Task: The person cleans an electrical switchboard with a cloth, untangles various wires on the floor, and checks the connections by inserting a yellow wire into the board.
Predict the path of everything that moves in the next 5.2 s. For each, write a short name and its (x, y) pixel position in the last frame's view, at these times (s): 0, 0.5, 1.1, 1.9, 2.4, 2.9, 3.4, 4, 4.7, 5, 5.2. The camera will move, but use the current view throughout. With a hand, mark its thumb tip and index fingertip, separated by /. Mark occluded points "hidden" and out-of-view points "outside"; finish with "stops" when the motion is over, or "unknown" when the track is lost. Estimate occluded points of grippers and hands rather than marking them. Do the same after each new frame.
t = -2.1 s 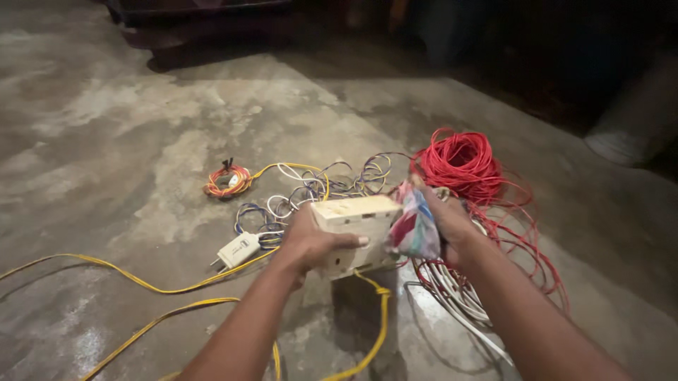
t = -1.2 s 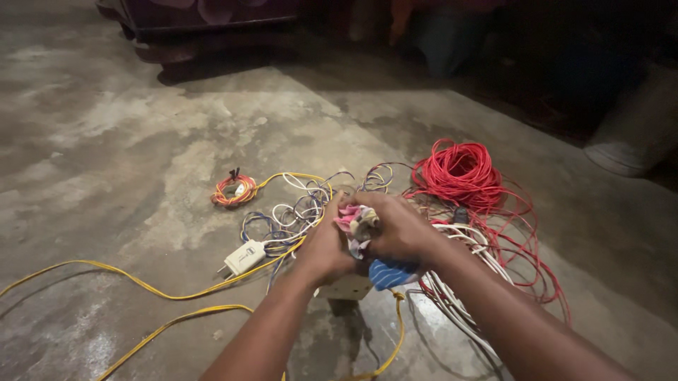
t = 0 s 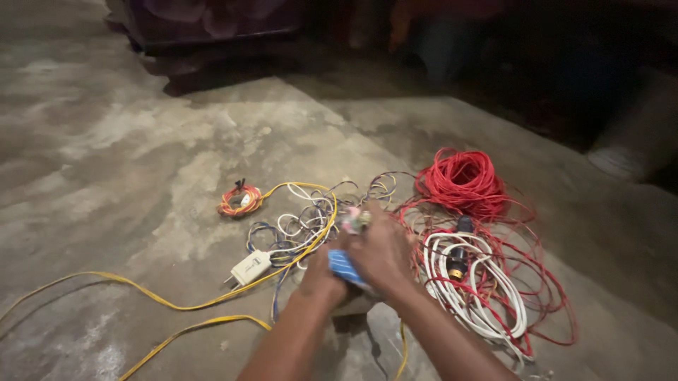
cream electrical switchboard box with yellow cord: (355, 294) (356, 296) (372, 289) (365, 291) (370, 286) (365, 292) (375, 287) (380, 270) (377, 274) (370, 288) (376, 270)
blue and pink patterned cloth: (350, 250) (345, 247) (386, 255) (363, 246) (377, 244) (369, 250) (383, 251) (399, 251) (387, 252) (380, 252) (393, 248)
left hand: (377, 273)/(352, 231) (383, 259)/(368, 251) (384, 268)/(373, 226) (382, 234)/(375, 240) (375, 274)/(363, 214) (371, 223)/(385, 237) (387, 267)/(372, 233) (387, 288)/(363, 227) (385, 267)/(367, 220) (383, 272)/(364, 222) (384, 283)/(360, 229)
right hand: (356, 224)/(367, 210) (348, 222)/(370, 220) (384, 226)/(400, 220) (362, 223)/(376, 219) (377, 217)/(401, 212) (359, 220)/(377, 215) (377, 213)/(402, 222) (391, 224)/(414, 227) (389, 227)/(404, 216) (378, 226)/(394, 218) (391, 227)/(406, 219)

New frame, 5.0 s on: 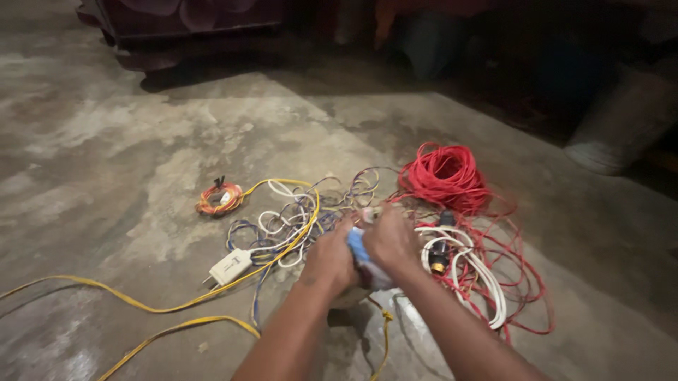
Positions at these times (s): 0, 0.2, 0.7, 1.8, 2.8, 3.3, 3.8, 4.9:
cream electrical switchboard box with yellow cord: (355, 284) (361, 265) (360, 264) (342, 276) (372, 269) (379, 269) (372, 283) (373, 285)
blue and pink patterned cloth: (364, 248) (378, 243) (372, 243) (367, 250) (391, 243) (397, 247) (380, 248) (384, 249)
left hand: (368, 268)/(348, 217) (368, 279)/(344, 224) (362, 275)/(344, 223) (360, 272)/(352, 206) (363, 292)/(350, 258) (372, 281)/(361, 259) (366, 288)/(354, 260) (368, 288)/(356, 261)
right hand: (362, 222)/(379, 213) (375, 222)/(390, 214) (369, 222)/(386, 217) (358, 270)/(347, 219) (380, 227)/(400, 219) (390, 236)/(403, 240) (371, 224)/(390, 243) (374, 228)/(393, 237)

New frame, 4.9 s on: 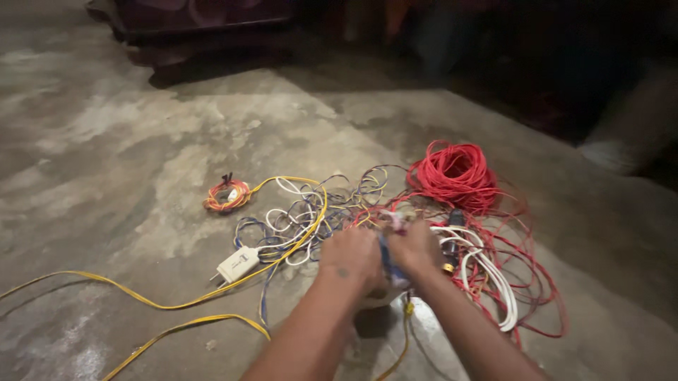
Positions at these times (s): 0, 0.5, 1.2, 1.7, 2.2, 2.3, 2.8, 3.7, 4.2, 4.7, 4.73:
cream electrical switchboard box with yellow cord: (381, 286) (384, 271) (364, 265) (390, 283) (389, 280) (382, 289) (359, 281) (362, 288) (362, 297) (369, 298) (372, 300)
blue and pink patterned cloth: (392, 249) (416, 243) (388, 268) (417, 236) (405, 251) (395, 247) (388, 262) (379, 253) (371, 246) (387, 269) (387, 258)
left hand: (376, 288)/(364, 261) (370, 294)/(360, 259) (386, 263)/(355, 216) (384, 228)/(348, 224) (387, 233)/(365, 218) (380, 229)/(364, 220) (354, 234)/(344, 219) (358, 233)/(355, 223) (357, 240)/(353, 225) (367, 243)/(359, 228) (368, 244)/(361, 229)
right hand: (382, 227)/(401, 237) (408, 228)/(428, 238) (378, 291)/(381, 244) (404, 247)/(401, 241) (393, 252)/(395, 263) (391, 242)/(387, 251) (379, 266)/(394, 259) (378, 249)/(374, 253) (382, 224)/(364, 237) (391, 263)/(404, 262) (387, 259)/(401, 258)

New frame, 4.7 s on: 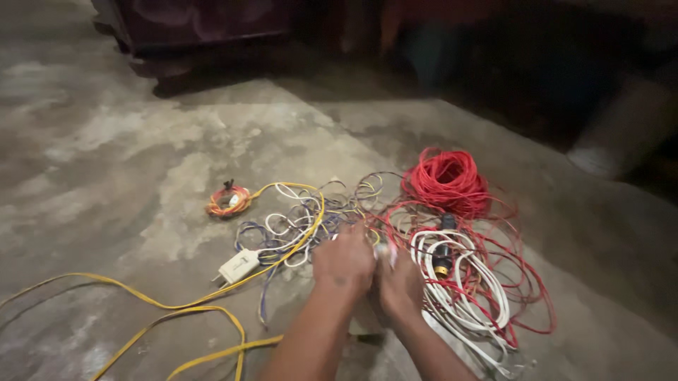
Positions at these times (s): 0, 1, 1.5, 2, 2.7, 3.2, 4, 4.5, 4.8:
cream electrical switchboard box with yellow cord: (368, 298) (364, 293) (361, 294) (367, 269) (385, 275) (382, 279) (389, 273) (377, 279) (381, 281)
blue and pink patterned cloth: (383, 259) (387, 251) (383, 252) (400, 244) (406, 270) (406, 266) (404, 261) (391, 248) (395, 260)
left hand: (364, 245)/(357, 231) (362, 240)/(356, 227) (364, 239)/(352, 225) (358, 236)/(347, 217) (376, 287)/(370, 257) (373, 301)/(363, 258) (375, 288)/(370, 257) (368, 288)/(356, 258) (378, 273)/(369, 253)
right hand: (383, 260)/(397, 260) (384, 248)/(398, 246) (380, 248)/(392, 241) (399, 227)/(405, 235) (400, 246)/(415, 250) (397, 252)/(409, 245) (398, 235)/(410, 238) (385, 230)/(403, 235) (388, 234)/(398, 237)

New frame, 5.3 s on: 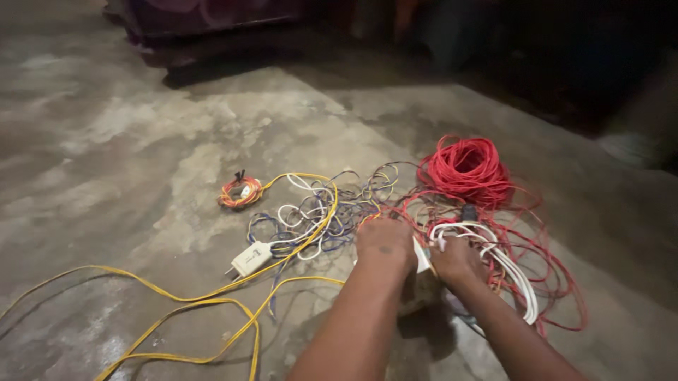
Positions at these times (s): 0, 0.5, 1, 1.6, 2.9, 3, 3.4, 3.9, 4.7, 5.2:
cream electrical switchboard box with yellow cord: (418, 269) (400, 272) (396, 280) (385, 280) (387, 274) (379, 282) (401, 274) (393, 272) (406, 272) (399, 272)
blue and pink patterned cloth: (444, 265) (427, 260) (411, 259) (400, 250) (414, 267) (396, 262) (432, 269) (425, 263) (436, 267) (431, 272)
left hand: (402, 286)/(396, 253) (399, 293)/(380, 253) (399, 287)/(386, 256) (383, 268)/(375, 246) (380, 279)/(372, 246) (378, 273)/(369, 248) (392, 293)/(377, 253) (394, 290)/(372, 246) (399, 293)/(388, 249) (396, 270)/(384, 246)
right hand: (431, 249)/(442, 245) (413, 233)/(424, 236) (400, 229)/(410, 233) (383, 222)/(392, 232) (388, 235)/(399, 232) (380, 228)/(391, 227) (409, 237)/(425, 233) (402, 230)/(415, 227) (410, 241)/(427, 240) (408, 234)/(421, 236)

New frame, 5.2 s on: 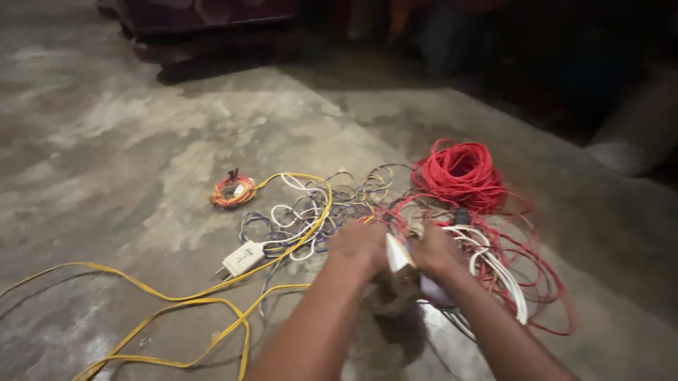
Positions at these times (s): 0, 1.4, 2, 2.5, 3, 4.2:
cream electrical switchboard box with yellow cord: (395, 271) (389, 273) (398, 272) (371, 280) (364, 278) (360, 277)
blue and pink patterned cloth: (427, 271) (414, 253) (433, 271) (383, 257) (383, 242) (380, 240)
left hand: (393, 269)/(381, 244) (386, 295)/(363, 250) (395, 294)/(376, 247) (378, 259)/(364, 235) (376, 280)/(341, 248) (362, 236)/(326, 229)
right hand: (405, 233)/(417, 236) (394, 224)/(401, 221) (409, 242)/(421, 238) (373, 226)/(375, 219) (376, 218)/(388, 208) (377, 246)/(388, 232)

